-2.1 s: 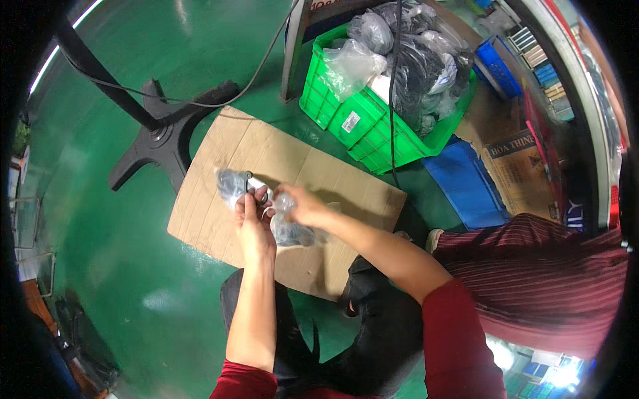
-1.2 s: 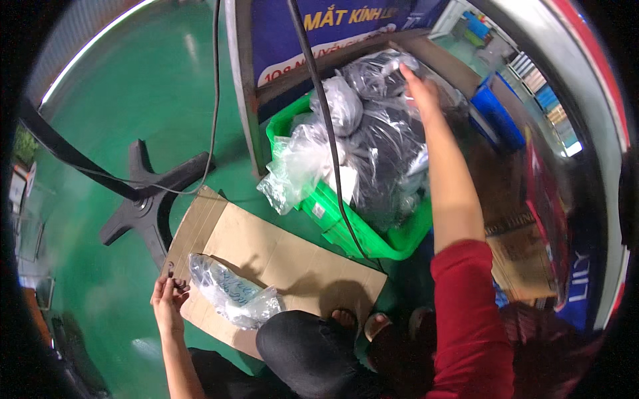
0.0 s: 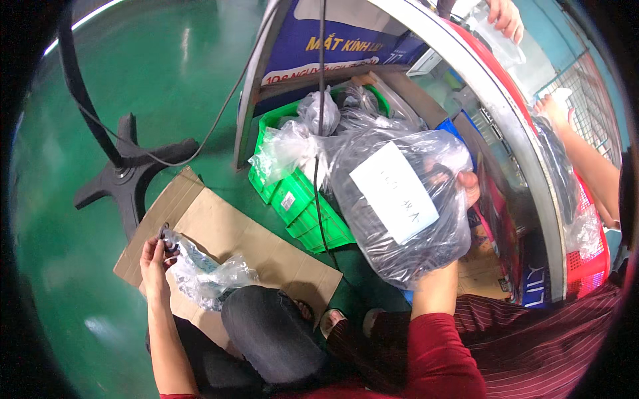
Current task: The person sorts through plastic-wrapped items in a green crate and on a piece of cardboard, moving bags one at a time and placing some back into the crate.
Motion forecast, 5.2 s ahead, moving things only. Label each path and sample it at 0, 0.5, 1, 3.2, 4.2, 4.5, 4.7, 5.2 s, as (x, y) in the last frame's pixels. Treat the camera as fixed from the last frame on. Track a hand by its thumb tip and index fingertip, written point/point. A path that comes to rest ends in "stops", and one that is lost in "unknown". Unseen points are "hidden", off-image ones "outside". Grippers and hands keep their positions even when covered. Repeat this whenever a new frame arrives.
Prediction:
small black metal lever: (167, 240) (140, 248) (142, 248) (167, 248) (167, 246) (170, 241) (170, 240) (170, 235)
bag of black parts with pale label: (399, 204) (240, 246) (234, 241) stops
frosted bag with printed text: hidden hidden hidden (439, 150) (416, 147) stops
small knotted bag of grey parts: (319, 112) (319, 112) (319, 112) (319, 112) (327, 119) (352, 146) (355, 159) (343, 176)
left hand: (159, 242)/(162, 239) (133, 254)/(136, 249) (137, 250)/(139, 248) (169, 243)/(171, 242) (162, 245)/(164, 243) (167, 242)/(169, 241) stops
right hand: (467, 172)/(435, 163) (247, 232)/(257, 226) (290, 271)/(283, 264) (502, 130)/(500, 124) (338, 119)/(337, 111) (382, 146)/(375, 136) (382, 161)/(377, 151) (354, 173)/(361, 149)

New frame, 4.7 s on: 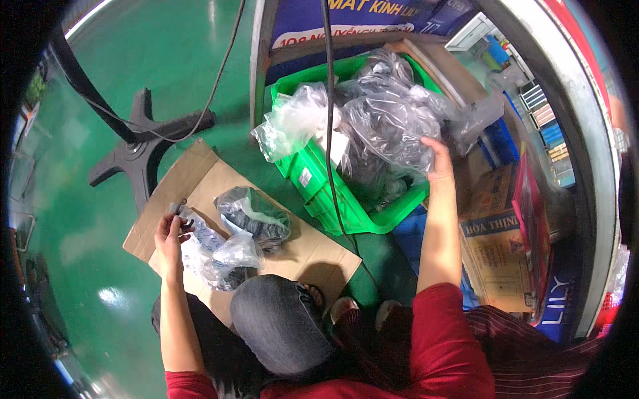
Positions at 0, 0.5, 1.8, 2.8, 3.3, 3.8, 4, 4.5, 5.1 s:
small black metal lever: (181, 215) (180, 211) (166, 227) (154, 222) (118, 242) (124, 233) (129, 230) (133, 238) (134, 232)
small knotted bag of grey parts: (392, 133) (377, 152) (301, 261) stops
large knotted bag with blue handwritten label: hidden hidden (375, 119) (392, 191) (212, 237) stops
knotted bag of dark parts with large white label: (347, 155) (347, 155) (347, 155) (347, 155) (347, 155) (347, 155) (347, 155) (351, 125) (386, 223)
left hand: (175, 218)/(179, 215) (174, 216)/(178, 211) (159, 228)/(162, 225) (149, 226)/(153, 222) (113, 249)/(117, 240) (120, 239)/(123, 234) (126, 233)/(130, 228) (124, 246)/(127, 241) (128, 237)/(132, 231)
right hand: (424, 138)/(419, 125) (389, 150)/(400, 121) (418, 76)/(424, 82) (542, 154)/(516, 153) (200, 174)/(198, 170) (224, 197)/(226, 173) (345, 128)/(363, 99) (388, 76)/(386, 80) (466, 136)/(454, 143)

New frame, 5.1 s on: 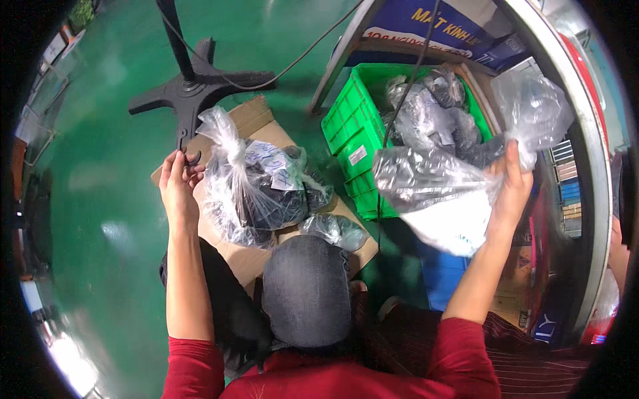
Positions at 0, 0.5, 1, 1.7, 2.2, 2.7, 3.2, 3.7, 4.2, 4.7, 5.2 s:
small black metal lever: (187, 153) (173, 151) (183, 152) (185, 156) (191, 156) (194, 155) (181, 152) (79, 213) (108, 192) (125, 170) (129, 168)
knotted bag of dark parts with large white label: (441, 198) (321, 215) (332, 227) stops
large loose clear bag with paper label: (423, 120) (423, 120) (423, 120) (425, 121) (461, 129) (474, 184) (472, 188) (173, 184) (192, 184) (226, 160) (226, 160)
clear bag of black parts: hidden hidden (419, 138) (419, 138) (419, 138) (419, 138) (419, 138) (419, 138) (419, 138) (396, 141) (412, 149)
left hand: (179, 155)/(185, 152) (166, 158)/(172, 152) (178, 153)/(182, 150) (177, 159)/(180, 156) (186, 157)/(189, 156) (187, 156)/(191, 155) (173, 153)/(177, 151) (79, 219)/(81, 212) (103, 196)/(105, 194) (120, 173)/(121, 171) (125, 169)/(127, 167)
right hand: (513, 142)/(503, 147) (360, 187)/(361, 184) (335, 240)/(327, 220) (446, 114)/(456, 115) (497, 128)/(510, 127) (558, 186)/(575, 188) (564, 212)/(585, 209) (200, 98)/(194, 60) (167, 202)/(161, 195) (397, 178)/(407, 146) (432, 143)/(428, 142)

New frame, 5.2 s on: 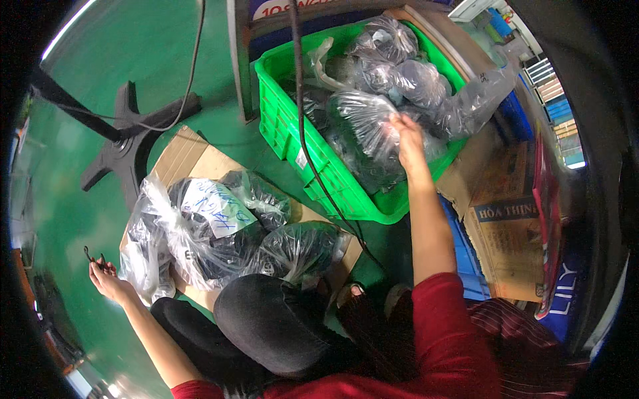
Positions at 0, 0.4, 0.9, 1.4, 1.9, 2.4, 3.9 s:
small black metal lever: (95, 260) (96, 264) (94, 264) (89, 266) (89, 278) (91, 276) (75, 317)
clear bag of black parts: (367, 130) (402, 123) (289, 240) (264, 232) stops
long translucent plastic bag: (334, 70) (334, 70) (334, 70) (334, 70) (337, 76) (352, 69) (159, 292)
left hand: (92, 264)/(93, 260) (92, 270)/(93, 266) (91, 270)/(93, 266) (88, 271)/(90, 265) (87, 284)/(88, 278) (89, 284)/(90, 277) (79, 325)/(75, 312)
right hand: (391, 115)/(387, 114) (453, 113)/(447, 107) (319, 217)/(314, 211) (273, 244)/(275, 228) (330, 86)/(354, 68) (394, 42)/(384, 35) (122, 270)/(127, 274)

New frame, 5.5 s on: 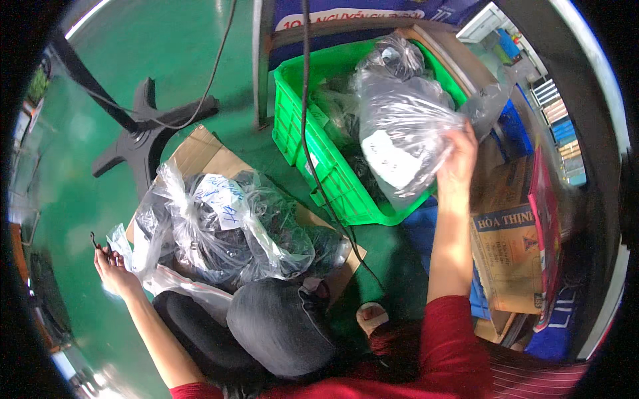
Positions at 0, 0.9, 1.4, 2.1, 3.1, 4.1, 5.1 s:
small black metal lever: (101, 245) (91, 258) (97, 244) (80, 292) (99, 242) (117, 227) hidden
frosted bag with printed text: (485, 108) (485, 108) (485, 108) (485, 108) (485, 113) (411, 71) (252, 144)
clear bag of dark parts with small white label: (404, 135) (229, 229) (384, 224) (151, 282) (190, 271) stops
left hand: (96, 252)/(98, 248) (89, 265)/(91, 256) (94, 253)/(96, 245) (79, 297)/(79, 288) (96, 248)/(99, 244) (114, 235)/(117, 231) (124, 250)/(125, 242)
right hand: (448, 131)/(449, 114) (300, 201)/(289, 169) (447, 256)/(463, 229) (145, 282)/(141, 268) (458, 120)/(501, 131) (494, 38)/(469, 28) (327, 157)/(322, 142)

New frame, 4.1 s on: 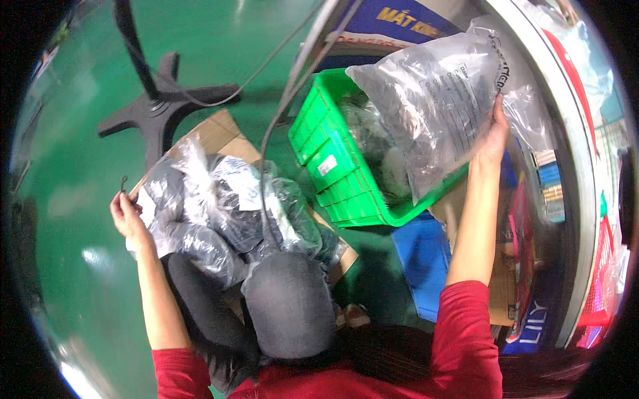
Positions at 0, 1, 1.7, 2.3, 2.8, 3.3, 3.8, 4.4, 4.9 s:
small black metal lever: (125, 189) hidden (391, 190) (369, 173) (341, 153) (377, 213) (389, 160) (391, 168) hidden
frosted bag with printed text: (439, 108) (287, 137) (287, 137) (287, 137) (287, 137) hidden hidden hidden hidden
pointed knotted bag of dark parts: (435, 126) (435, 126) (423, 129) (417, 163) (382, 163) (287, 148) (293, 142) stops
small gathered bag of black parts: (411, 90) (411, 90) (411, 90) (411, 90) (411, 90) (411, 90) (411, 89) (412, 97) (427, 191)
left hand: (121, 196)/(123, 192) (155, 205)/(158, 197) (388, 193)/(388, 188) (385, 154)/(401, 150) (335, 167)/(346, 159) (367, 215)/(364, 217) (383, 164)/(381, 156) (383, 171)/(381, 165) (366, 124)/(366, 126)
right hand: (503, 95)/(487, 84) (355, 162)/(350, 149) (435, 143)/(440, 124) (447, 174)/(438, 158) (423, 177)/(415, 153) (303, 170)/(310, 156) (425, 99)/(431, 88) (419, 108)/(426, 95) (455, 181)/(452, 158)

